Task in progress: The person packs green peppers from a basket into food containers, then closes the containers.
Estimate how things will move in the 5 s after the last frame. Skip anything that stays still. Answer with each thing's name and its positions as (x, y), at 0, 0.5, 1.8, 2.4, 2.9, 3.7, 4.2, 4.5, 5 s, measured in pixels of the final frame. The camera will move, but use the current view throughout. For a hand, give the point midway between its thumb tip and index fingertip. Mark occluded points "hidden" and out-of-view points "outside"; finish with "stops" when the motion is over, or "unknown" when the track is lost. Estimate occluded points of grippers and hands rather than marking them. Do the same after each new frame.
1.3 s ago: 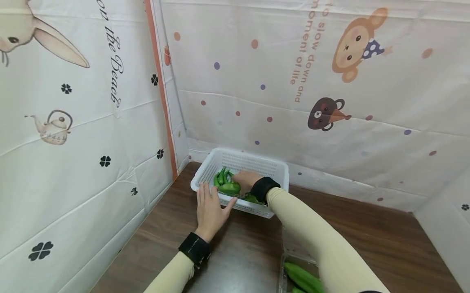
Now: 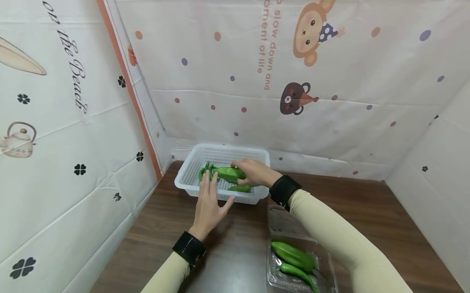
large green pepper: (231, 173) (242, 177) (279, 198) (288, 212) (295, 223) (297, 240) (294, 247) (294, 253) (293, 252)
left hand: (225, 186) (235, 190) (265, 218) (275, 236) (278, 249) stops
right hand: (235, 176) (247, 180) (285, 201) (294, 215) (302, 227) (304, 244) (300, 253) stops

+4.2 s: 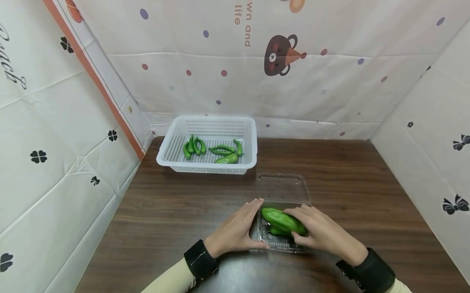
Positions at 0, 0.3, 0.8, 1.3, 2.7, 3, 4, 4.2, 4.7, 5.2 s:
large green pepper: (284, 221) (284, 226) (283, 224) (282, 225) (284, 232) stops
right hand: (290, 225) (288, 229) (287, 227) (288, 226) (280, 217) (268, 199) (221, 153) (217, 151) (211, 151) (206, 149)

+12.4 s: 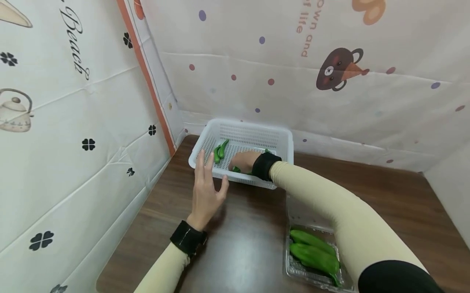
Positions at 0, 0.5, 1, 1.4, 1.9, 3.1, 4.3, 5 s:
pair of small green peppers: (236, 169) (234, 171) (236, 169) (234, 164) (243, 161) (261, 162) (307, 196) (327, 219)
left hand: (220, 166) (220, 166) (223, 167) (229, 169) (241, 169) (262, 176) (298, 222) (306, 237)
right hand: (237, 173) (234, 175) (231, 169) (237, 157) (245, 149) (258, 156) (299, 196) (321, 219)

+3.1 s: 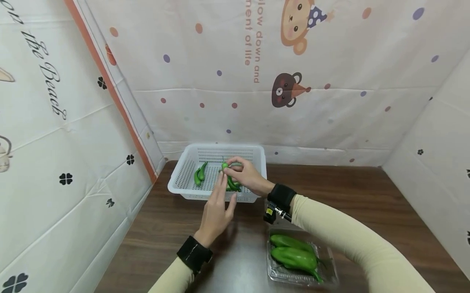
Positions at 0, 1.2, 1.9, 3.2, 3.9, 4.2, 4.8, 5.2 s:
pair of small green peppers: (228, 174) (269, 198) (291, 218) (295, 236) (294, 234) (295, 234) (298, 240) (298, 240)
left hand: (231, 186) (264, 223) (273, 235) (274, 238) (275, 239) unknown
right hand: (226, 169) (265, 200) (287, 218) (290, 239) (294, 238) (294, 238) (288, 225) (264, 195)

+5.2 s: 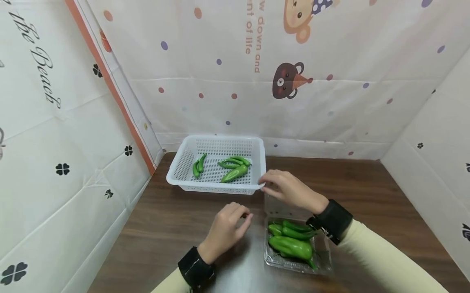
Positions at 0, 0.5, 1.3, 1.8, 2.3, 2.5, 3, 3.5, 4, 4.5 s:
left hand: (252, 218) (227, 190) (207, 183) (200, 179) stops
right hand: (262, 189) (240, 159) (234, 160) (231, 166) (232, 164) stops

